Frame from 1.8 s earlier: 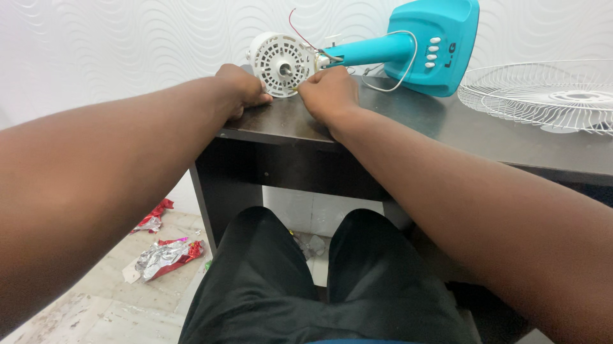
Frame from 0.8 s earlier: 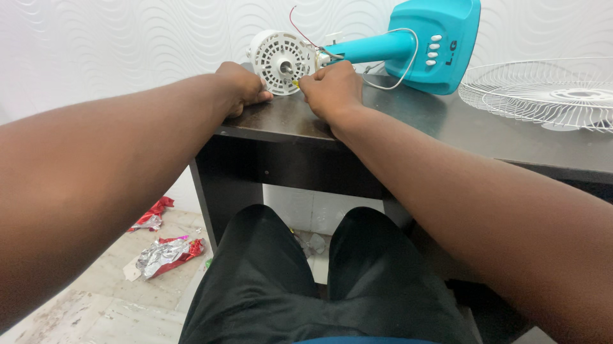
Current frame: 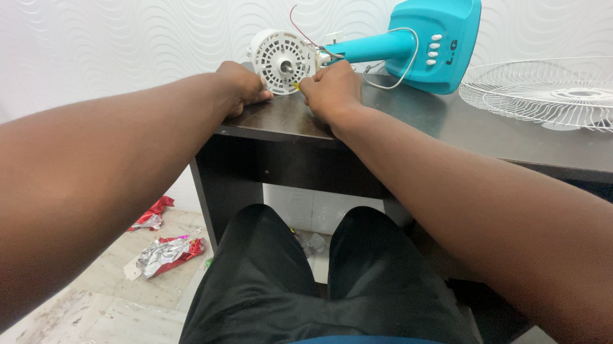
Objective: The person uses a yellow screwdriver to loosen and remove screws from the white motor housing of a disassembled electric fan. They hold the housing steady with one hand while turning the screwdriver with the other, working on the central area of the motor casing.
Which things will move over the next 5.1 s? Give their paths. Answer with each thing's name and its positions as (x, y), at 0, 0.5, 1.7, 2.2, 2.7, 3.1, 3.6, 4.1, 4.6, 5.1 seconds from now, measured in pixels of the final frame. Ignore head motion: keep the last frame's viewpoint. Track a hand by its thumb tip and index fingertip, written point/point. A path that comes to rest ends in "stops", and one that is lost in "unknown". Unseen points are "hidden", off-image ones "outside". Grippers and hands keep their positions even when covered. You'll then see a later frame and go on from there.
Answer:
right hand: (302, 83)/(307, 94) (300, 88)/(305, 89) (292, 98)/(294, 94) (301, 97)/(298, 85) (293, 88)/(292, 92) (295, 96)/(297, 86) (305, 98)/(300, 85) (297, 101)/(298, 89) (300, 101)/(294, 88) (301, 90)/(293, 83)

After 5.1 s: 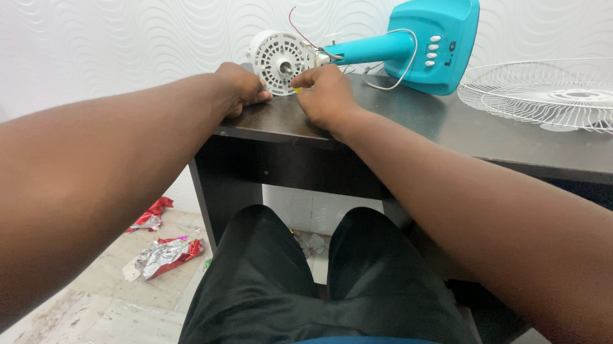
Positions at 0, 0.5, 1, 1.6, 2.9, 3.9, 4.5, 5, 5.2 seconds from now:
yellow screwdriver: (298, 90) (294, 88) (301, 93) hidden (280, 96) (296, 106) (296, 99) (296, 93) (299, 89)
right hand: (301, 90)/(293, 83) (294, 88)/(295, 88) (302, 104)/(307, 93) (299, 87)/(293, 91) (278, 108)/(289, 95) (288, 92)/(300, 104) (290, 88)/(303, 103) (302, 91)/(301, 83) (285, 98)/(300, 85)

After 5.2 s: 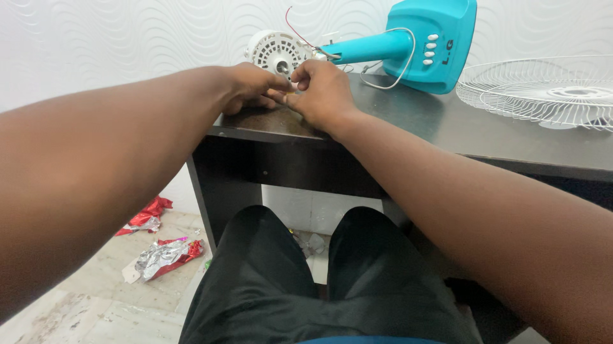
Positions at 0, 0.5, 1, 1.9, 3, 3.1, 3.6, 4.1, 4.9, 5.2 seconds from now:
yellow screwdriver: (297, 90) (305, 79) (315, 74) (321, 68) (320, 73) (320, 73) (318, 72) (305, 73) (298, 85) (300, 85)
left hand: (292, 85)/(283, 93) (283, 69)/(281, 88) (286, 64)/(286, 84) (285, 71)/(276, 58) (284, 60)/(280, 51) (284, 60)/(280, 50) (286, 63)/(279, 53) (284, 70)/(277, 56) (278, 65)/(240, 34) (279, 65)/(246, 41)
right hand: (282, 99)/(298, 85) (313, 78)/(316, 85) (324, 78)/(318, 80) (331, 64)/(327, 72) (330, 71)/(328, 75) (331, 71)/(328, 75) (328, 70)/(326, 74) (312, 62)/(311, 77) (299, 80)/(300, 96) (298, 75)/(297, 92)

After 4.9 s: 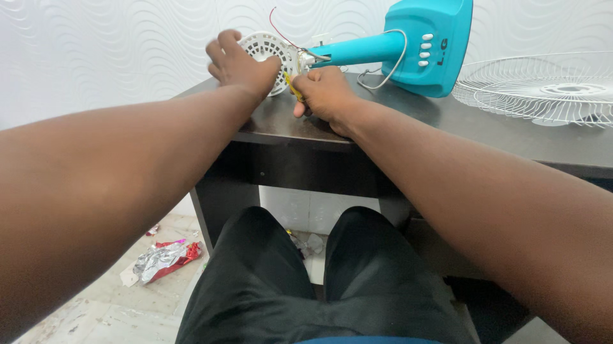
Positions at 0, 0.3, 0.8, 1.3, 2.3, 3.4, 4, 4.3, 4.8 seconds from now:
yellow screwdriver: (292, 86) (294, 86) (299, 84) (296, 80) (302, 79) (303, 75) stops
left hand: (272, 66)/(234, 35) (274, 67)/(240, 43) (275, 67)/(243, 43) (277, 67)/(243, 43) (256, 59)/(240, 53) (272, 58)/(248, 44) (279, 58)/(256, 48) (274, 53)/(259, 40) (272, 79)/(247, 66)
right hand: (294, 81)/(294, 97) (292, 77)/(292, 93) (299, 75)/(295, 92) (299, 79)/(298, 93) (294, 85)/(306, 74) (296, 80)/(308, 74) (296, 83)/(298, 73) stops

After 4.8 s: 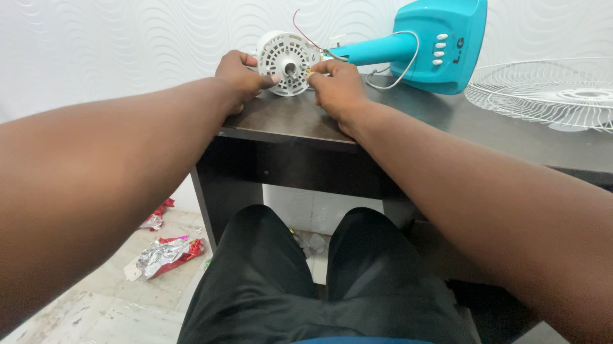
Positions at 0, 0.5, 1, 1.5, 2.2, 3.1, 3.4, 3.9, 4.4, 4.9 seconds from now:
yellow screwdriver: (310, 73) (298, 83) (299, 79) (302, 74) (312, 68) (325, 58) (336, 44) (339, 41) hidden hidden
teal fan body with white motor housing: (370, 51) (370, 52) (372, 50) (370, 49) (368, 50) (368, 51) (375, 50) (376, 41) (394, 23) (417, 25)
left hand: (279, 77)/(254, 63) (267, 70)/(260, 75) (266, 58)/(268, 78) (255, 53)/(251, 64) (249, 53)/(245, 72) (292, 71)/(250, 49) (292, 71)/(255, 48) (291, 58)/(263, 40) (305, 36)/(291, 20) (306, 31)/(298, 30)
right hand: (308, 77)/(309, 72) (297, 88)/(297, 88) (297, 83)/(299, 79) (299, 79)/(302, 75) (316, 73)/(318, 75) (328, 72)/(325, 69) (312, 65)/(323, 54) (317, 58)/(328, 47) (319, 25)/(325, 20) (320, 30)/(322, 29)

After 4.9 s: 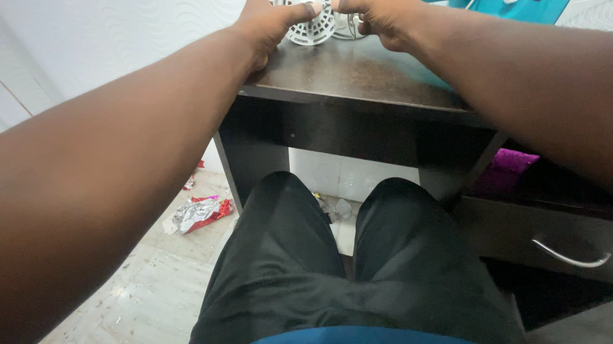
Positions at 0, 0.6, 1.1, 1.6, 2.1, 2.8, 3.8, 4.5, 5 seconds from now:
yellow screwdriver: hidden hidden (349, 19) (341, 50) (345, 44) (344, 45) (340, 44) (343, 42) (342, 39)
teal fan body with white motor housing: (460, 4) (486, 5) (409, 13) (398, 23) stops
left hand: (316, 14)/(308, 11) (329, 28)/(319, 21) (314, 60)/(282, 18) (311, 68)/(274, 26) (313, 71)/(275, 31) (310, 67)/(259, 34) (286, 45)/(281, 59) (288, 22)/(278, 44) (288, 12)/(286, 43)
right hand: (335, 11)/(337, 9) (334, 10)/(340, 7) (323, 45)/(345, 15) (331, 63)/(340, 56) (321, 73)/(336, 68) (319, 54)/(331, 64) (323, 48)/(330, 69) (328, 44)/(333, 68) (324, 39)/(328, 62)

